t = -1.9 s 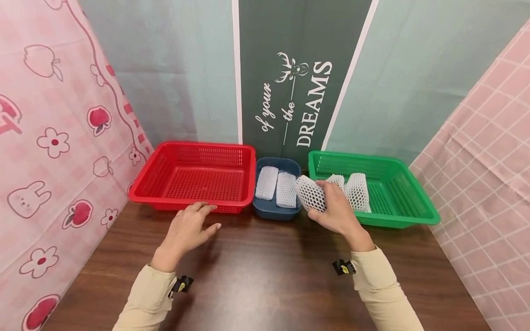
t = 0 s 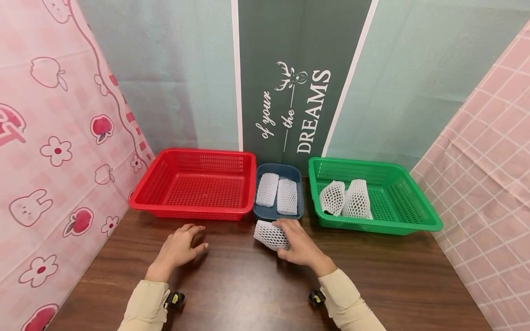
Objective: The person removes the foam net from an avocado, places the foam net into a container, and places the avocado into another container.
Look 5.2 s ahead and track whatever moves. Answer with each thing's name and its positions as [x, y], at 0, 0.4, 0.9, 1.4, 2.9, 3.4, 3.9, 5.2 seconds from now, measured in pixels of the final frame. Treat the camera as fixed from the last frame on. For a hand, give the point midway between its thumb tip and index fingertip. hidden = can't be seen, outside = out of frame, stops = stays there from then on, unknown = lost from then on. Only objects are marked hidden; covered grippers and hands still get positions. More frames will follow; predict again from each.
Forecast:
left hand: [209, 239] [210, 242] [214, 241] [228, 244] [251, 236] [259, 238] [264, 240] [265, 241]
right hand: [282, 240] [280, 240] [287, 236] [289, 238] [295, 236] [296, 236] [298, 237] [303, 241]

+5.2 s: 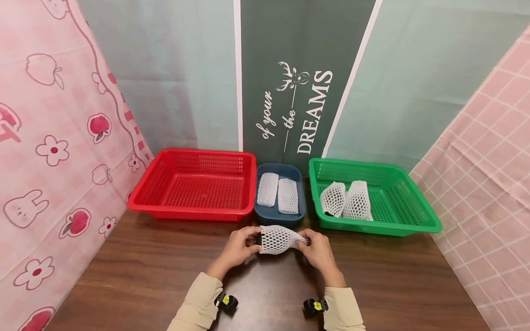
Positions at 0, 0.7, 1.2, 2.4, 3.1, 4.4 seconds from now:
dark green avocado: [274, 240] [267, 241] [263, 243] [258, 244] [257, 244] [250, 241]
white foam net: [279, 240] [278, 241] [277, 242] [270, 238] [269, 244] [278, 241]
right hand: [303, 242] [304, 244] [305, 246] [293, 232] [279, 246] [291, 244]

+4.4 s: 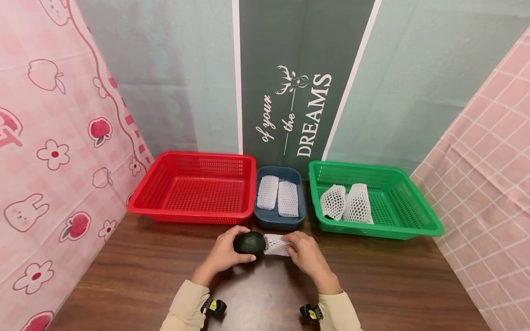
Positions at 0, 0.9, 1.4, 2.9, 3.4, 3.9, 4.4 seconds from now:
dark green avocado: [249, 244] [240, 246] [228, 243] [203, 245] [202, 245] [200, 241] [199, 227]
white foam net: [277, 245] [283, 242] [285, 226] [272, 192] stops
left hand: [256, 249] [248, 251] [236, 247] [210, 248] [209, 249] [206, 244] [207, 229]
right hand: [290, 247] [300, 246] [300, 228] [288, 187] [286, 195] [284, 199] [278, 203]

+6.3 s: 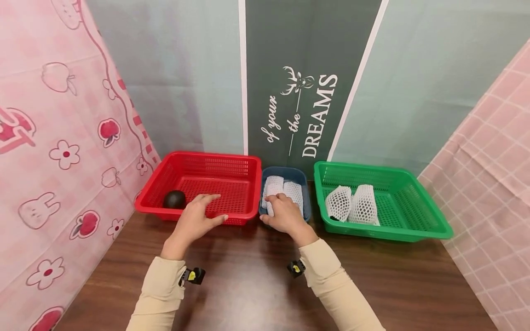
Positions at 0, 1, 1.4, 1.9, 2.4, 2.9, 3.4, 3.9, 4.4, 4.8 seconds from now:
left hand: [227, 208] [253, 214] [264, 215] [273, 220] [279, 222] [286, 227] [289, 231] [289, 235] stops
right hand: [268, 209] [300, 208] [312, 205] [325, 205] [337, 204] [351, 206] [362, 205] [363, 206] [359, 207] [364, 206]

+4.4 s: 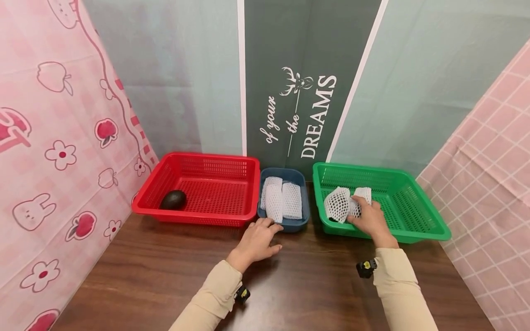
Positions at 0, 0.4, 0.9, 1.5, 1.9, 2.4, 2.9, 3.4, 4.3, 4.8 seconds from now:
avocado in white foam net: [359, 204] [360, 204] [364, 199] [364, 201] [354, 205] [342, 206] [327, 210] [319, 213] [295, 225] [283, 231]
left hand: [287, 239] [288, 238] [289, 229] [283, 234] [273, 233] [264, 235] [252, 235] [242, 237] [232, 242] [224, 245]
right hand: [358, 208] [363, 207] [367, 199] [368, 203] [358, 207] [344, 211] [330, 216] [320, 221] [298, 235] [289, 241]

